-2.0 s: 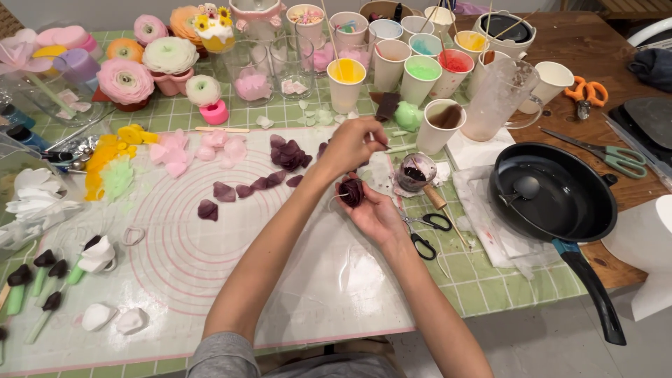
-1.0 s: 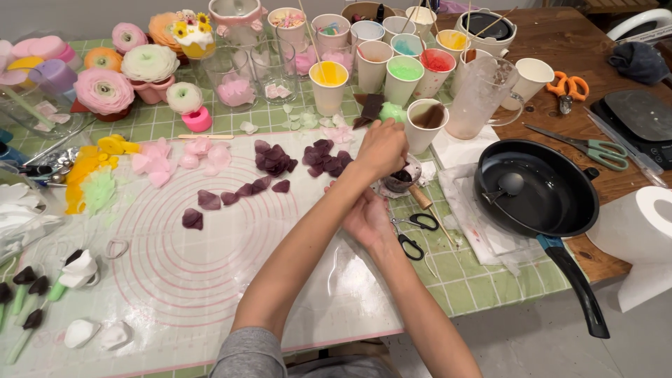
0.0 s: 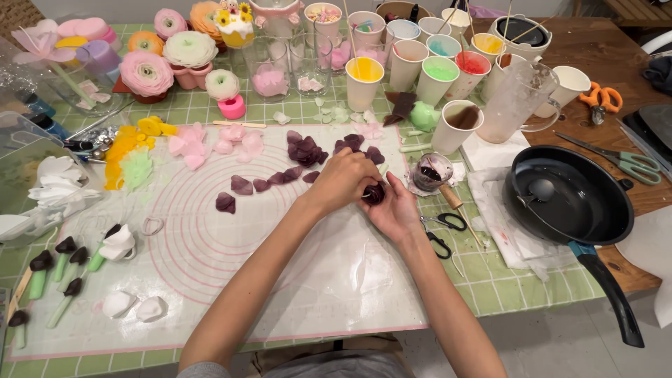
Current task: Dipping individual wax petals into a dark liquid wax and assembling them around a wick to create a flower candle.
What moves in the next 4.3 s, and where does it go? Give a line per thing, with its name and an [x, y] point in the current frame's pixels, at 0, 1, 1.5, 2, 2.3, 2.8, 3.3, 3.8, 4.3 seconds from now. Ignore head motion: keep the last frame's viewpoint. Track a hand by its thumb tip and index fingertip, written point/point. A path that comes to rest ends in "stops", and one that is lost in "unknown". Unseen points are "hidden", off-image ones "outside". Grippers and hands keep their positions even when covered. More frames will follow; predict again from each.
left hand: [370, 183]/[375, 179] [368, 190]/[374, 186] [366, 177]/[375, 166] [366, 180]/[374, 174] [374, 184]/[374, 169] [365, 181]/[372, 167] [358, 163]/[363, 153] [369, 153]/[374, 151] [379, 144]/[379, 137]

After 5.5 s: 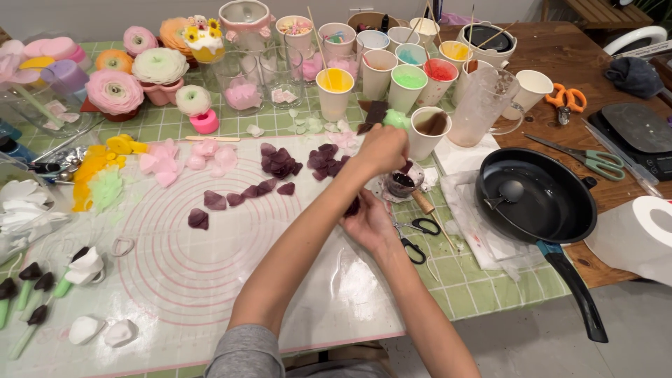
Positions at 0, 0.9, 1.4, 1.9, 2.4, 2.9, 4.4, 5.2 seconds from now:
left hand: [398, 159]/[401, 157] [341, 195]/[348, 193] [343, 198]/[346, 196] [342, 199]/[346, 197] [339, 198]/[343, 196] [355, 193]/[347, 186] [361, 187]/[350, 180] [365, 186]/[353, 182]

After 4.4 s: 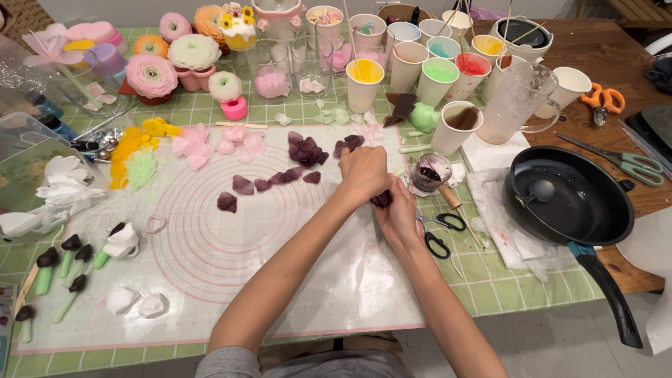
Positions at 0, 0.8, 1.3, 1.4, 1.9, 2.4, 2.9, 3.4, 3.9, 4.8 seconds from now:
dark purple wax flower candle with wick: [382, 198] [384, 197] [384, 190] [385, 190] [380, 189] [379, 187] [379, 186] [385, 191] [382, 193] [366, 188]
left hand: [387, 178]/[377, 171] [391, 178]/[380, 174] [384, 175]/[385, 171] [385, 176]/[384, 175] [384, 178]/[377, 173] [383, 174]/[376, 171] [382, 174]/[375, 171] [343, 145]/[336, 141] [339, 146]/[336, 142] [431, 162]/[438, 162]
right hand: [393, 178]/[384, 174] [396, 178]/[384, 174] [395, 172]/[380, 168] [397, 171]/[381, 168] [400, 169]/[372, 169] [399, 170]/[378, 167] [398, 171]/[381, 171] [396, 172]/[384, 173] [393, 173]/[381, 173] [382, 176]/[371, 180]

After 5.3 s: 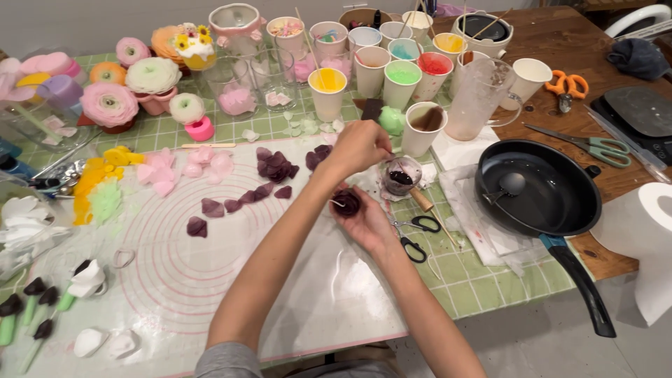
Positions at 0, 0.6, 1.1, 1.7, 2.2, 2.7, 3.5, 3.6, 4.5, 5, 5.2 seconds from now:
dark purple wax flower candle with wick: [345, 203] [346, 204] [345, 205] [350, 204] [349, 203] [347, 206] [355, 211] [356, 212] [353, 205] stops
purple wax petal: hidden hidden hidden hidden [319, 154] [379, 154] hidden hidden hidden hidden hidden
left hand: [383, 156]/[385, 151] [391, 156]/[392, 151] [381, 148]/[383, 143] [306, 163]/[308, 161] [317, 162]/[314, 158] [380, 156]/[378, 154] [406, 157]/[410, 162] [401, 153]/[406, 156] [344, 196]/[350, 192] stops

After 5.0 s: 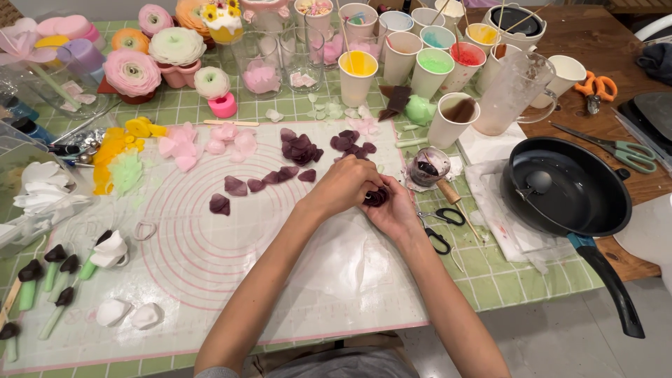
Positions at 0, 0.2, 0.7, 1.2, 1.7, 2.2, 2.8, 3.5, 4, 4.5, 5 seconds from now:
dark purple wax flower candle with wick: [376, 195] [376, 196] [375, 193] [377, 193] [379, 185] [379, 190] [380, 188] [381, 183] [378, 178] [381, 178] [384, 187]
left hand: [368, 187]/[377, 187] [369, 188]/[377, 185] [366, 177]/[376, 160] [372, 179]/[381, 163] [373, 170]/[379, 157] [371, 174]/[381, 161] [374, 172]/[383, 159] [379, 173]/[382, 155] [385, 192]/[384, 165] [387, 194]/[388, 159] [387, 167]/[393, 149]
right hand: [383, 175]/[373, 178] [382, 177]/[373, 178] [380, 178]/[369, 176] [385, 177]/[376, 176] [396, 171]/[381, 165] [388, 175]/[375, 170] [391, 176]/[375, 169] [391, 172]/[370, 164] [396, 170]/[382, 165] stops

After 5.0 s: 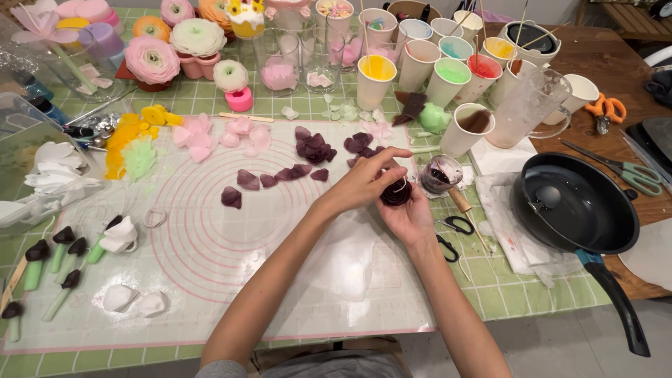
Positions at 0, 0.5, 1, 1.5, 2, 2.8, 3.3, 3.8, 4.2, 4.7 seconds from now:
dark purple wax flower candle with wick: [395, 191] [391, 193] [389, 193] [383, 193] [383, 194] [382, 197] [388, 197] stops
purple wax petal: hidden hidden hidden [391, 131] [410, 140] [441, 156] [397, 183] hidden hidden hidden
left hand: [403, 171]/[410, 154] [350, 118]/[355, 106] [353, 141]/[353, 137] [393, 127]/[390, 123] [443, 159]/[449, 155] [433, 153]/[435, 149] [392, 181]/[389, 182] [385, 190]/[391, 190] [384, 188]/[390, 187] [381, 183]/[389, 182]

